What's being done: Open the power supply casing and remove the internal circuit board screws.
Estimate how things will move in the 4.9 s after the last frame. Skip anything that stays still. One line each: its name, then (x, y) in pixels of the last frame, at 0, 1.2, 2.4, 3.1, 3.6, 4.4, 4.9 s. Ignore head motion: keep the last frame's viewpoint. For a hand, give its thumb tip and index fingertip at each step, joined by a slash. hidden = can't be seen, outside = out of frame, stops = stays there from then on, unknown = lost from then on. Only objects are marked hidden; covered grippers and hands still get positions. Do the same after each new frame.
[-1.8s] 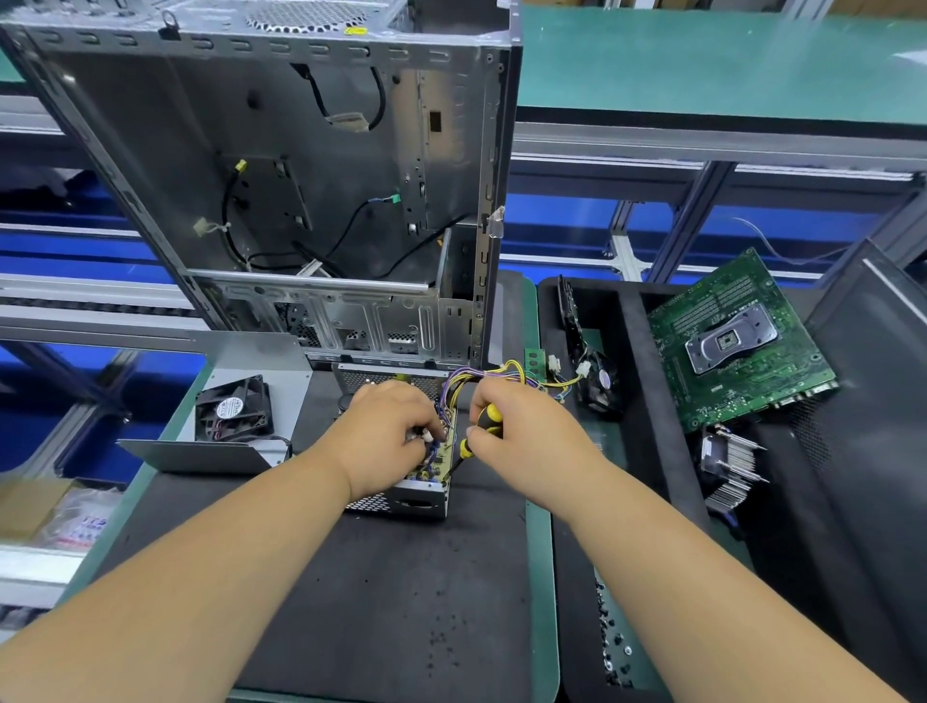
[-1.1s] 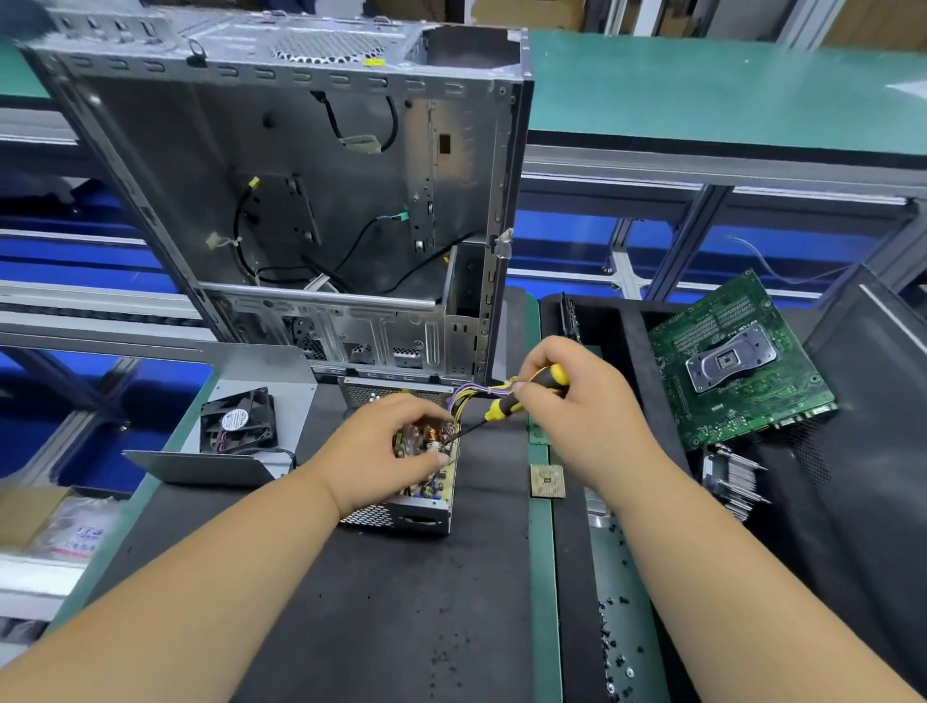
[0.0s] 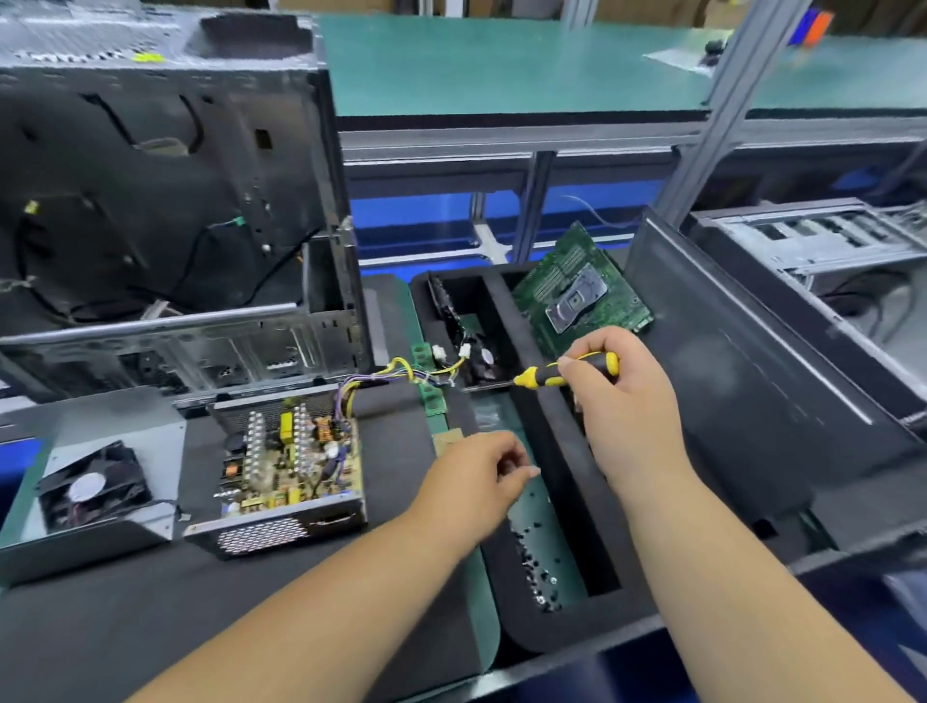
yellow and black screwdriver: (542, 375) (409, 377) (398, 393) (381, 392) (389, 381) (378, 399) (375, 398)
open power supply with circuit board: (287, 467) (328, 474) (335, 484) stops
left hand: (533, 467)/(523, 471) (384, 424)/(336, 385) (371, 436)/(345, 406) (372, 438)/(346, 405) (377, 436)/(350, 401) stops
right hand: (565, 362)/(569, 364) (409, 367)/(418, 369) (395, 383)/(402, 382) (374, 384)/(383, 373) (370, 393)/(388, 373) (366, 379)/(385, 361) (355, 378)/(378, 373)

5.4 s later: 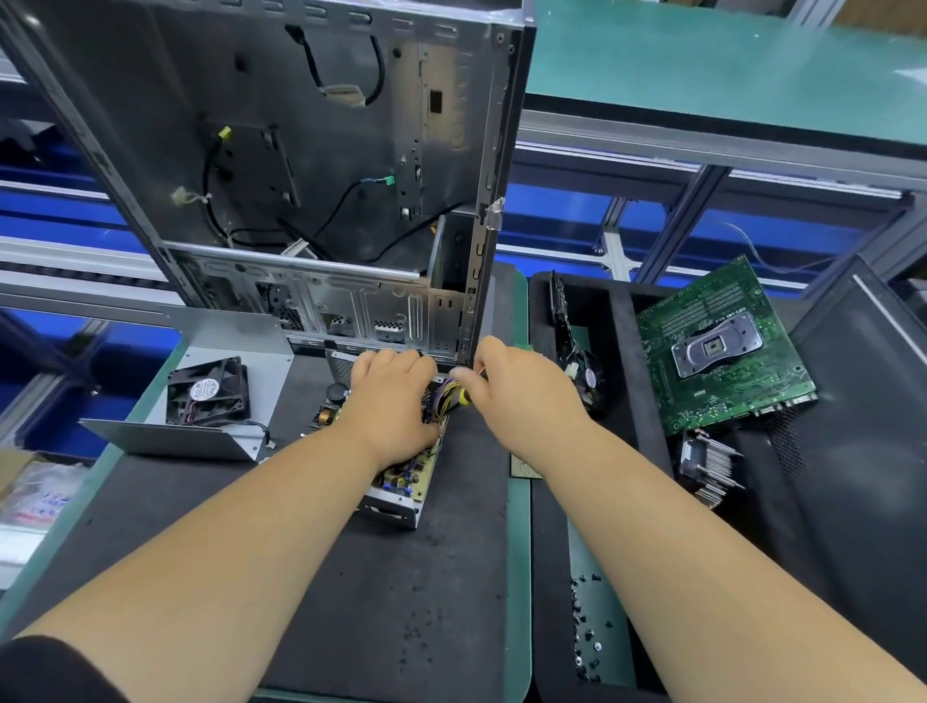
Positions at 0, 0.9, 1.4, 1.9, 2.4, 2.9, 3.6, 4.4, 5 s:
yellow and black screwdriver: (462, 394) (460, 388) (468, 390) (465, 393) (469, 405) (483, 429) (505, 440) (503, 430) (499, 429)
open power supply with circuit board: (394, 467) (393, 467) (395, 466) (394, 465) (394, 466) (390, 481) (362, 448) (362, 436) (356, 446)
left hand: (442, 424)/(430, 382) (440, 424)/(429, 384) (444, 424)/(431, 382) (444, 424)/(432, 382) (444, 429)/(431, 382) (446, 460)/(445, 411) (456, 471)/(435, 369) (465, 482)/(443, 364) (462, 481)/(443, 371)
right hand: (455, 367)/(484, 372) (463, 373)/(469, 368) (471, 376)/(479, 372) (467, 373)/(479, 367) (473, 387)/(486, 381) (482, 416)/(490, 402) (511, 439)/(510, 420) (484, 424)/(505, 400) (473, 423)/(482, 411)

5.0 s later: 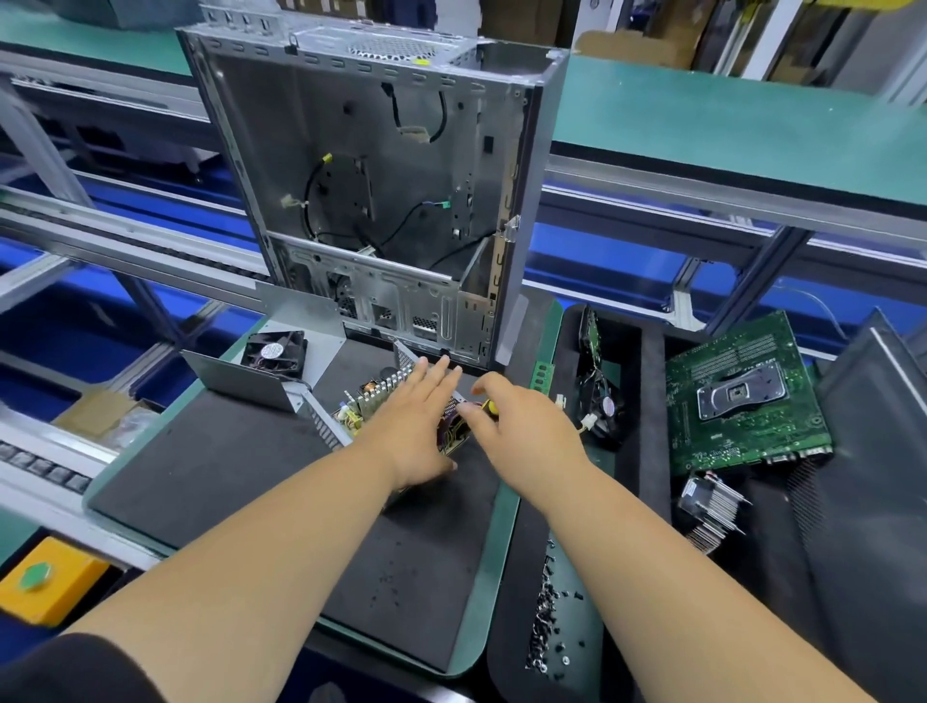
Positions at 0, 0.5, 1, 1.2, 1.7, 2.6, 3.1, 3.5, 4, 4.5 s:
yellow and black screwdriver: (487, 409) (475, 417) (481, 412) (481, 416) (494, 430) (500, 430) (498, 430) (490, 438) (482, 436) (475, 433)
left hand: (455, 460)/(455, 361) (432, 445)/(458, 363) (439, 445)/(457, 364) (442, 450)/(455, 367) (427, 431)/(437, 399) (460, 478)/(442, 420) (448, 443)/(423, 390) (447, 453)/(422, 388) (448, 448)/(421, 388) (447, 445)/(420, 388)
right hand: (464, 397)/(477, 393) (470, 393)/(487, 398) (483, 399)/(495, 392) (478, 407)/(489, 400) (496, 427)/(505, 416) (506, 424)/(513, 422) (506, 429)/(511, 426) (494, 435)/(501, 430) (487, 434)/(493, 428) (479, 438)/(481, 426)

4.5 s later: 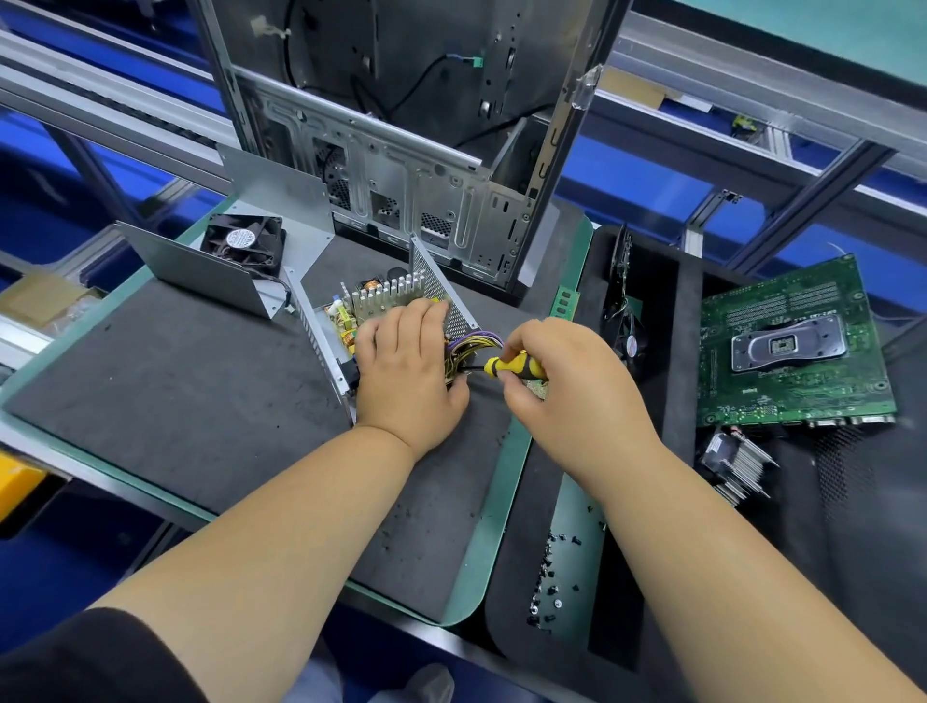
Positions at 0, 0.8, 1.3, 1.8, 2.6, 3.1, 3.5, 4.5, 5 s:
yellow and black screwdriver: (501, 367) (494, 351) (512, 359) (643, 377) (731, 390) (529, 272) (458, 219) (585, 394) (559, 402)
open power supply with circuit board: (371, 322) (370, 322) (367, 323) (409, 346) (409, 346) (399, 340) (360, 319) (425, 400) (421, 414)
left hand: (456, 375)/(429, 304) (457, 376)/(430, 306) (466, 390)/(435, 309) (523, 396)/(521, 379) (591, 466)/(598, 448) (373, 288)/(384, 278) (408, 259)/(431, 228) (432, 312)/(405, 320) (495, 340)/(518, 317)
right hand: (505, 373)/(510, 358) (490, 339)/(503, 326) (516, 348)/(528, 349) (667, 358)/(674, 371) (751, 377)/(764, 393) (549, 263)/(555, 275) (478, 204)/(489, 220) (596, 373)/(608, 388) (559, 377)/(571, 399)

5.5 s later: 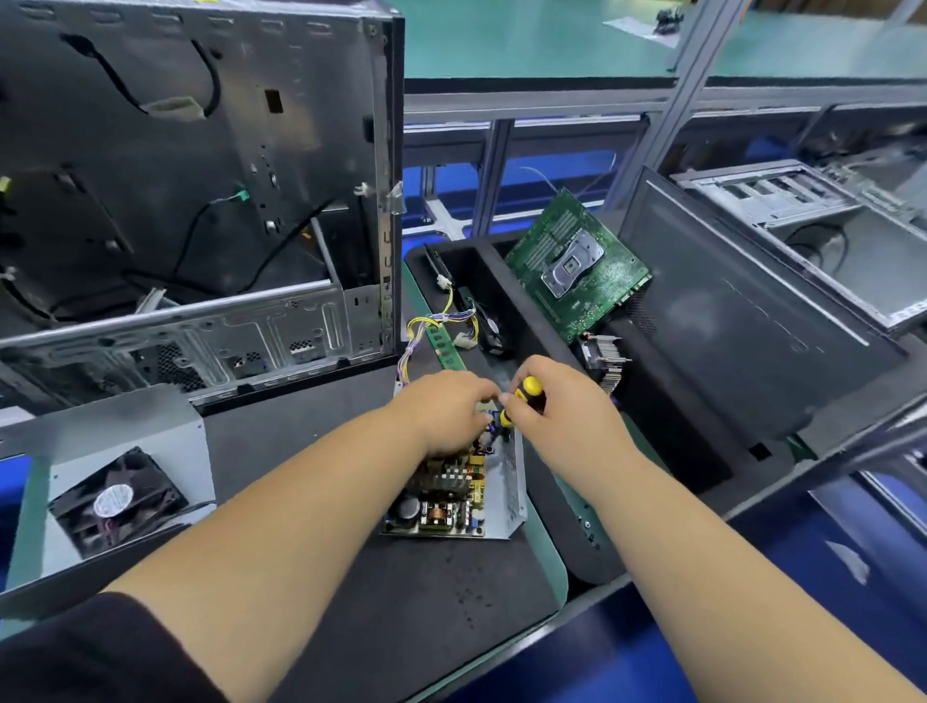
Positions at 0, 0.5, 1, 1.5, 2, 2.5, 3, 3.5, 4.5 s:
right hand: (505, 394)/(517, 398) (499, 398)/(511, 396) (497, 399)/(507, 395) (497, 396)/(506, 392) (497, 396)/(507, 392) (499, 393)/(507, 389) (498, 411)/(499, 404) (504, 399)/(511, 389) (495, 383)/(512, 385)

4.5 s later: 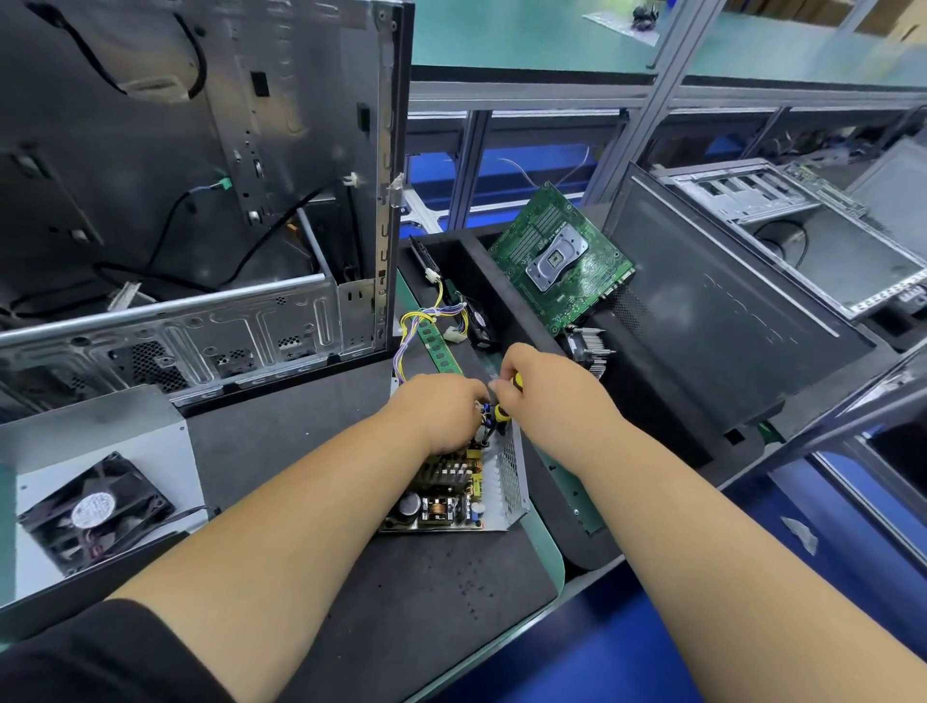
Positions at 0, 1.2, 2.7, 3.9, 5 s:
yellow and black screwdriver: (503, 407) (511, 386) (509, 393) stops
right hand: (495, 376)/(512, 378) (498, 388)/(510, 369) (504, 392)/(506, 374) (484, 386)/(514, 384) (496, 397)/(509, 380)

